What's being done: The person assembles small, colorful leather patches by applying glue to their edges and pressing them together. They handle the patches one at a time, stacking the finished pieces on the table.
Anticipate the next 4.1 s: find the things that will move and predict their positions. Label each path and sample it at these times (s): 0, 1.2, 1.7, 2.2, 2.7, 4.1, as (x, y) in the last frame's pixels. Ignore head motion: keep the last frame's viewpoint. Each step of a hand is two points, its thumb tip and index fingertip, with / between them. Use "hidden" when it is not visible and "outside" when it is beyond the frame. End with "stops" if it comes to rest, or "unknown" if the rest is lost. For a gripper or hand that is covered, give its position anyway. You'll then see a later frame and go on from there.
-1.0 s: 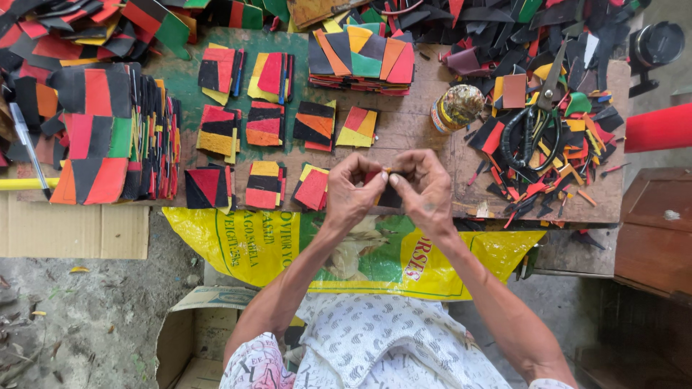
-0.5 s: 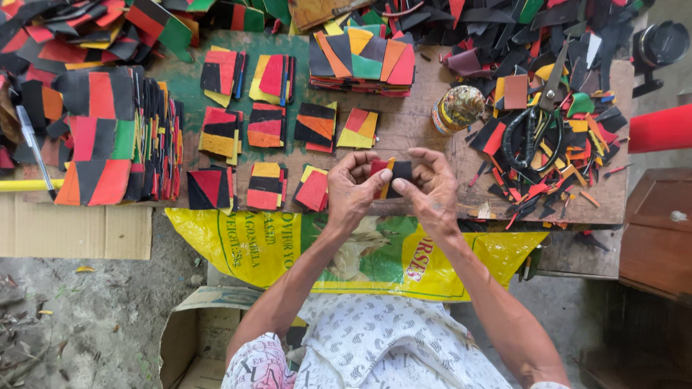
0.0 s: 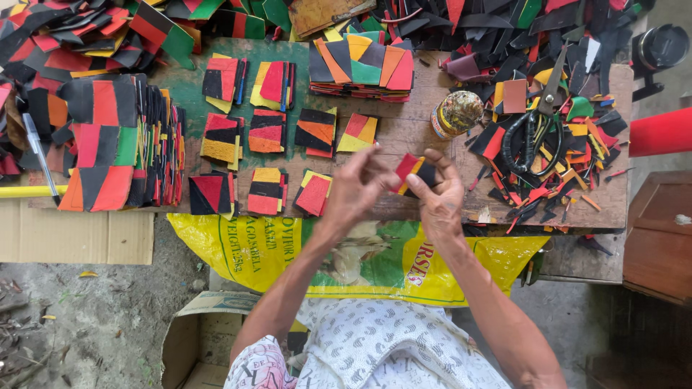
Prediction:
red, yellow and black striped leather patch: (414, 176) (406, 181) (405, 181) (411, 174) (401, 157) (405, 150)
left hand: (390, 179)/(377, 147) (367, 144)/(378, 108) (368, 151)/(372, 102) (372, 154)/(361, 136) (359, 143)/(347, 132) (369, 159)/(360, 139)
right hand: (409, 176)/(428, 149) (402, 183)/(416, 155) (402, 184)/(416, 156) (405, 176)/(408, 163) (401, 154)/(397, 141) (392, 157)/(402, 138)

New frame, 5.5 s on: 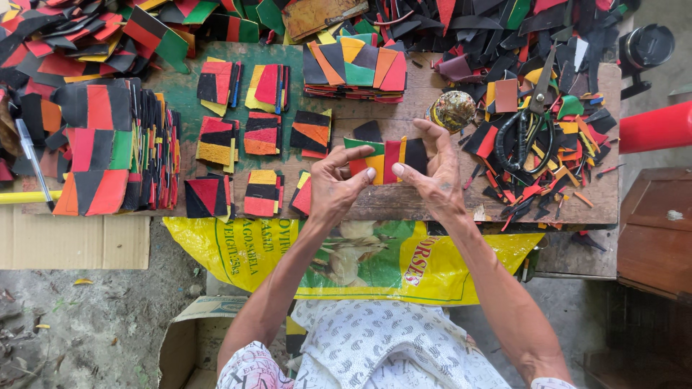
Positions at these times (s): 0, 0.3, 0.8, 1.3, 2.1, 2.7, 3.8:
red, yellow and black striped leather patch: (404, 161) (405, 163) (404, 170) (402, 173) (397, 181) (396, 190) (406, 176)
green, yellow and red leather patch: (364, 160) (364, 164) (363, 167) (362, 169) (362, 173) (361, 180) (370, 164)
right hand: (393, 168)/(416, 124) (392, 178)/(395, 160) (387, 185)/(392, 161) (387, 180)/(390, 159) (391, 168)/(393, 158) (386, 174)/(402, 155) (401, 165)/(416, 138)

